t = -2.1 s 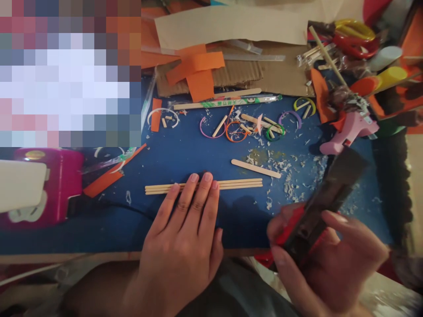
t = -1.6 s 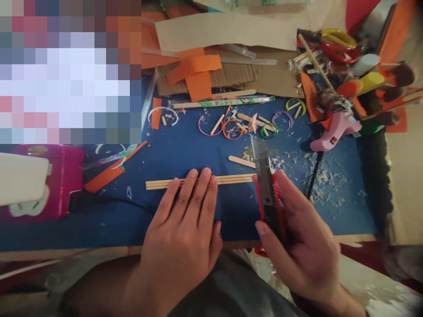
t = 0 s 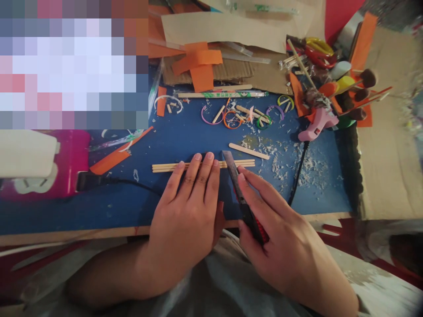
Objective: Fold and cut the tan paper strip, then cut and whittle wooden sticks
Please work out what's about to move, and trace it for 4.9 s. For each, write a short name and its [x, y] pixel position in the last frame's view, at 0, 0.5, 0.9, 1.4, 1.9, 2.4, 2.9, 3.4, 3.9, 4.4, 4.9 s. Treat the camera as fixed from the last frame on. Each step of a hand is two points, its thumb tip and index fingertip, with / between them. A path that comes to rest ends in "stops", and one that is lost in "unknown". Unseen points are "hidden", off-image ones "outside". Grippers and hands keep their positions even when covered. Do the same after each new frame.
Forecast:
red and black utility knife: [244, 200] [239, 193] [305, 197] [294, 177] [286, 197] [271, 192] [265, 186] [249, 207] [241, 203] stops
right hand: [247, 218]/[236, 173] [246, 220]/[232, 177] [324, 193]/[294, 173] [300, 187]/[301, 176] [292, 203]/[283, 195] [283, 210]/[267, 202] [269, 219]/[253, 196] [251, 238]/[234, 230] [244, 238]/[235, 241] [243, 237]/[236, 241] [243, 234]/[240, 243]

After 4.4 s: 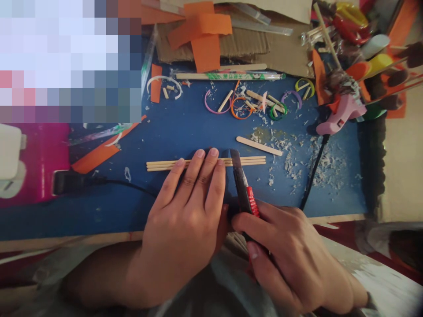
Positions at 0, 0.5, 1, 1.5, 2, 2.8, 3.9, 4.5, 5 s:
red and black utility knife: [248, 205] [248, 204] [247, 204] [245, 208] [244, 202] [242, 204] [303, 210] [327, 195] [290, 172]
right hand: [250, 245]/[242, 248] [250, 242]/[247, 251] [248, 237]/[245, 250] [248, 240]/[241, 248] [243, 234]/[241, 239] [238, 225]/[240, 232] [280, 228]/[275, 233] [304, 204]/[350, 149] [279, 183]/[280, 182]

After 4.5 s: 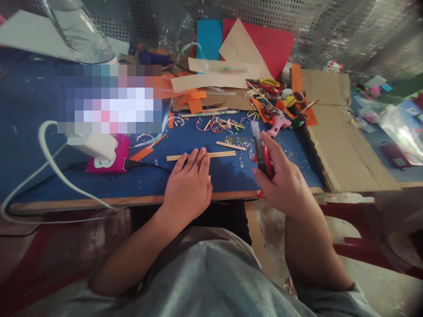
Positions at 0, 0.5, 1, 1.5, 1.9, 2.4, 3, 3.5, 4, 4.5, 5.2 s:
red and black utility knife: [262, 158] [248, 155] [228, 127] [226, 146] [226, 147] [232, 136] [270, 89] [247, 108] [235, 121] [238, 115] [238, 120]
thin round wooden stick: [202, 154] [202, 154] [202, 154] [202, 154] [203, 154] [206, 150] [223, 125] [211, 123] [197, 127] [199, 129] [200, 130]
left hand: [207, 176]/[209, 154] [207, 177]/[209, 154] [208, 178]/[209, 154] [207, 179]/[210, 154] [209, 178]/[211, 155] [202, 151]/[201, 154] [234, 123]/[228, 133] [220, 121]/[214, 130] [201, 123]/[201, 130] [200, 128]/[203, 132] [203, 128]/[205, 134]
right hand: [256, 169]/[260, 133] [244, 162]/[246, 163] [224, 131]/[231, 139] [225, 155]/[232, 153] [227, 155]/[229, 157] [226, 141]/[231, 144] [258, 93]/[243, 101] [234, 117]/[227, 111] [227, 128]/[221, 124] [234, 119]/[227, 116] [236, 126]/[228, 121]

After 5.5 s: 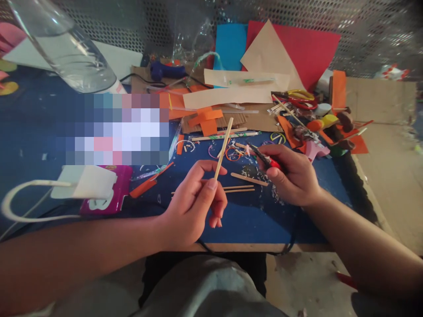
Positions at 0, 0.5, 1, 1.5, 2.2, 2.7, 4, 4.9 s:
red and black utility knife: [266, 161] [272, 160] [269, 160] [268, 163] [266, 168] [261, 173] stops
thin round wooden stick: [218, 169] [222, 172] [221, 171] [221, 173] [224, 173] [224, 173] [225, 175] [227, 177]
left hand: [219, 176]/[223, 178] [220, 182]/[226, 180] [220, 180]/[226, 180] [220, 182]/[228, 175] [220, 188]/[232, 160] [221, 184]/[231, 158] [225, 183]/[228, 198] [227, 185]/[231, 196]
right hand: [263, 173]/[252, 155] [266, 172]/[256, 152] [263, 172]/[255, 153] [261, 174]/[254, 155] [255, 179]/[252, 161] [253, 186]/[243, 167] [252, 186]/[243, 160] [253, 184]/[242, 161]

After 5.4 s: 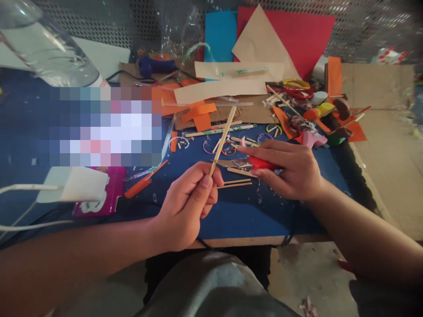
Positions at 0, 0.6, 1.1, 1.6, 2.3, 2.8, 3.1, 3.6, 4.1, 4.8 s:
red and black utility knife: [256, 164] [255, 164] [251, 167] [255, 164] [254, 161] [251, 162] [250, 164] [257, 155] [256, 158] [253, 159]
thin round wooden stick: [213, 169] [215, 170] [220, 174] [217, 173] [216, 171] [217, 171] [218, 173] [212, 164] [212, 167] [217, 170]
right hand: [248, 174]/[235, 151] [248, 172]/[233, 149] [248, 172]/[234, 151] [249, 172]/[234, 151] [246, 171]/[233, 148] [243, 170]/[232, 146] [244, 171]/[232, 148] [247, 165]/[236, 142] [247, 165]/[236, 143] [244, 166]/[233, 146]

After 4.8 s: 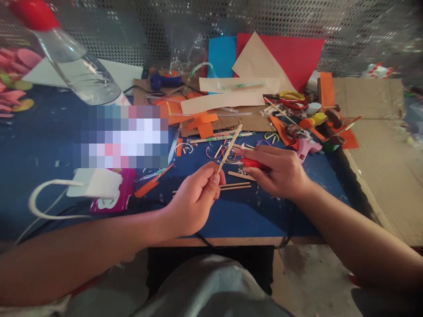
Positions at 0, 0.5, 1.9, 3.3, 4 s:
red and black utility knife: [251, 163] [249, 163] [271, 130] [250, 171] [252, 174]
thin round wooden stick: [218, 172] [217, 171] [231, 188] [214, 174] [211, 176]
left hand: [221, 171]/[220, 187] [221, 172]/[220, 188] [234, 189]/[239, 195] [225, 175]/[221, 182] [231, 191]/[224, 191]
right hand: [242, 168]/[232, 151] [241, 168]/[230, 153] [256, 156]/[250, 154] [247, 178]/[236, 170] [245, 186]/[236, 167]

